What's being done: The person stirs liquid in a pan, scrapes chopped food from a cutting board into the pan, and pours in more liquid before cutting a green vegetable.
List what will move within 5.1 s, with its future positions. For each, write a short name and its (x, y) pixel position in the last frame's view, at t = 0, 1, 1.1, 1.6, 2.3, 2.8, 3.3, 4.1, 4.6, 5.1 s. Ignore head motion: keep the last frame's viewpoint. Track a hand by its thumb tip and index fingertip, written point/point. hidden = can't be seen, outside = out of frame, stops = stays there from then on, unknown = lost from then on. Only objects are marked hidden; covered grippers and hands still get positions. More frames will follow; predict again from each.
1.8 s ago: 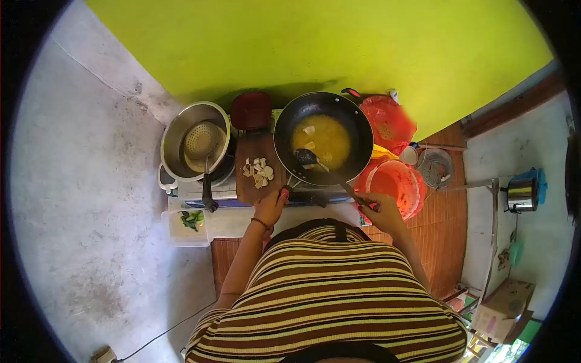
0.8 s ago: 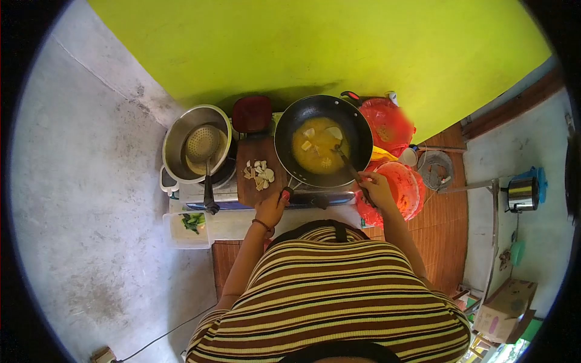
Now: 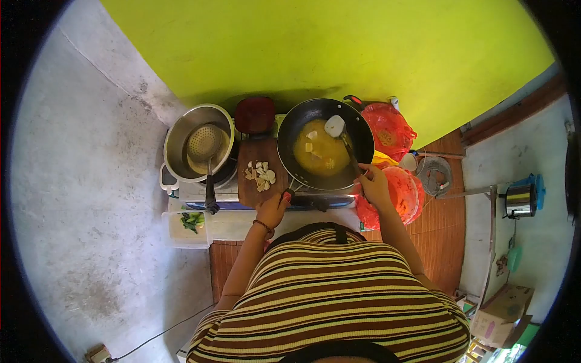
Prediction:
metal spatula with dark handle: (348, 148) (349, 152) (349, 155) (338, 144) (337, 147) (346, 156) (340, 144) (339, 146) (339, 145) (361, 164)
right hand: (360, 176)/(359, 166) (359, 176)/(358, 167) (359, 177)/(357, 169) (352, 170)/(351, 161) (353, 170)/(351, 162) (358, 173)/(356, 167) (354, 170)/(353, 160) (352, 170)/(351, 162) (355, 180)/(356, 164) (370, 192)/(370, 179)

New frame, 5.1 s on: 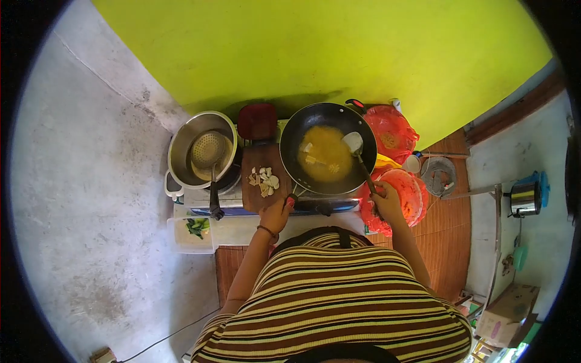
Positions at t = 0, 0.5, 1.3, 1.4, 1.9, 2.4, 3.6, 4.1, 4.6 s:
metal spatula with dark handle: (364, 168) (339, 161) (341, 161) (339, 159) (346, 162) (337, 156) (348, 159) (339, 157) (358, 160)
right hand: (373, 196)/(373, 183) (357, 185)/(355, 174) (359, 184)/(357, 173) (358, 183)/(355, 172) (361, 185)/(359, 174) (357, 184)/(354, 171) (360, 188)/(360, 175) (357, 187)/(355, 173) (367, 189)/(367, 177)

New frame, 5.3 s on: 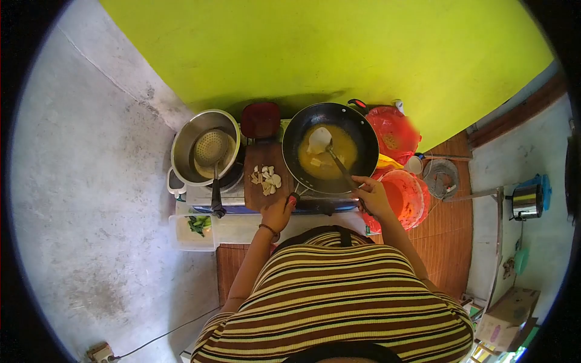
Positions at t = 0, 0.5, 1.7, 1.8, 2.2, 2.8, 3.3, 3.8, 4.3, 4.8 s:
right hand: (354, 192)/(353, 179) (355, 187)/(354, 170) (355, 195)/(353, 179) (356, 196)/(354, 180) (358, 201)/(353, 186) (357, 199)/(352, 183) (356, 199)/(351, 183) (356, 200)/(351, 184) (354, 200)/(348, 184) (365, 200)/(363, 183)

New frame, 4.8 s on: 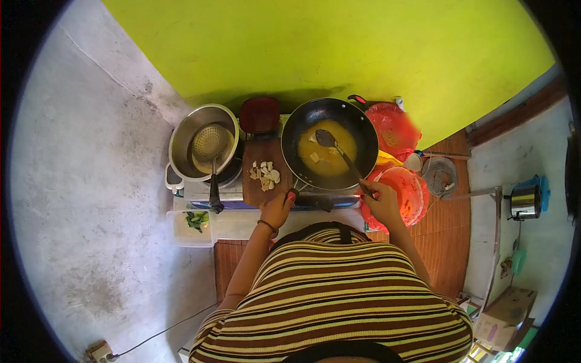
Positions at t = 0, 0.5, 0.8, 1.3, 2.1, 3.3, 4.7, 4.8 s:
metal spatula with dark handle: (346, 159) (345, 167) (341, 171) (341, 169) (348, 162) (334, 150) (369, 145) (367, 143)
right hand: (365, 196)/(363, 180) (364, 203)/(361, 190) (363, 206)/(360, 192) (363, 211)/(360, 195) (366, 203)/(365, 187) (353, 185)/(349, 170) (381, 179)/(381, 168) (377, 174)/(378, 161)

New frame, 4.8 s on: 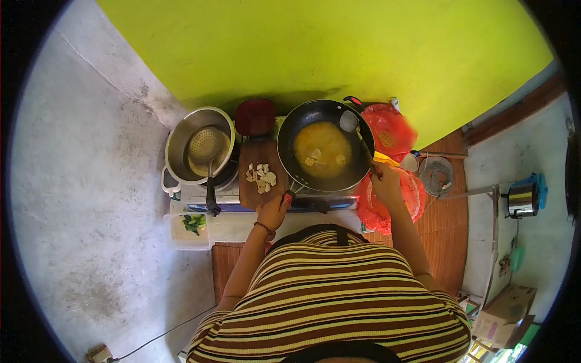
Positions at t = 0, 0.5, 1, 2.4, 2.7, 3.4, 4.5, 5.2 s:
metal spatula with dark handle: (363, 144) (340, 146) (330, 153) (345, 164) (343, 150) (372, 183) (346, 148) (367, 154)
left hand: (287, 201)/(284, 203) (288, 201)/(284, 200) (286, 200)/(284, 200) (291, 200)/(289, 207) (292, 202)/(292, 208) (294, 203)/(294, 209) (297, 203)/(296, 211) (297, 204)/(296, 213)
right hand: (373, 175)/(374, 162) (354, 170)/(352, 161) (354, 175)/(350, 166) (372, 199)/(366, 188) (366, 187)/(363, 174) (403, 212)/(397, 200) (370, 178)/(365, 166) (387, 186)/(383, 174)

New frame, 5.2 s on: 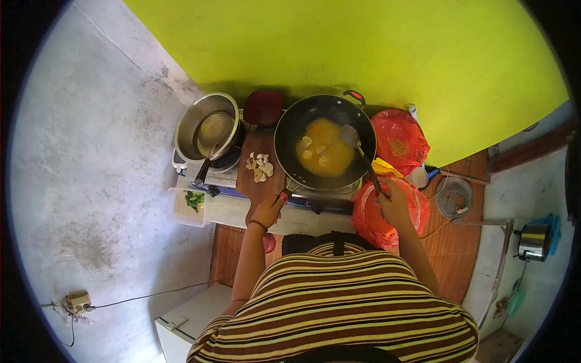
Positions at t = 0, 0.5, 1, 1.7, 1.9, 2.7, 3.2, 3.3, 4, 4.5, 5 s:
metal spatula with dark handle: (364, 159) (345, 165) (349, 159) (342, 166) (338, 160) (338, 164) (324, 156) (326, 156) (346, 159) (331, 148) (332, 161)
right hand: (380, 197)/(379, 183) (367, 191)/(362, 181) (366, 194)/(365, 180) (362, 195)/(358, 183) (360, 195)/(357, 180) (360, 190)/(356, 179) (344, 188)/(341, 172) (345, 189)/(342, 173) (364, 185)/(363, 173) (349, 182)/(348, 164) (364, 198)/(356, 183)

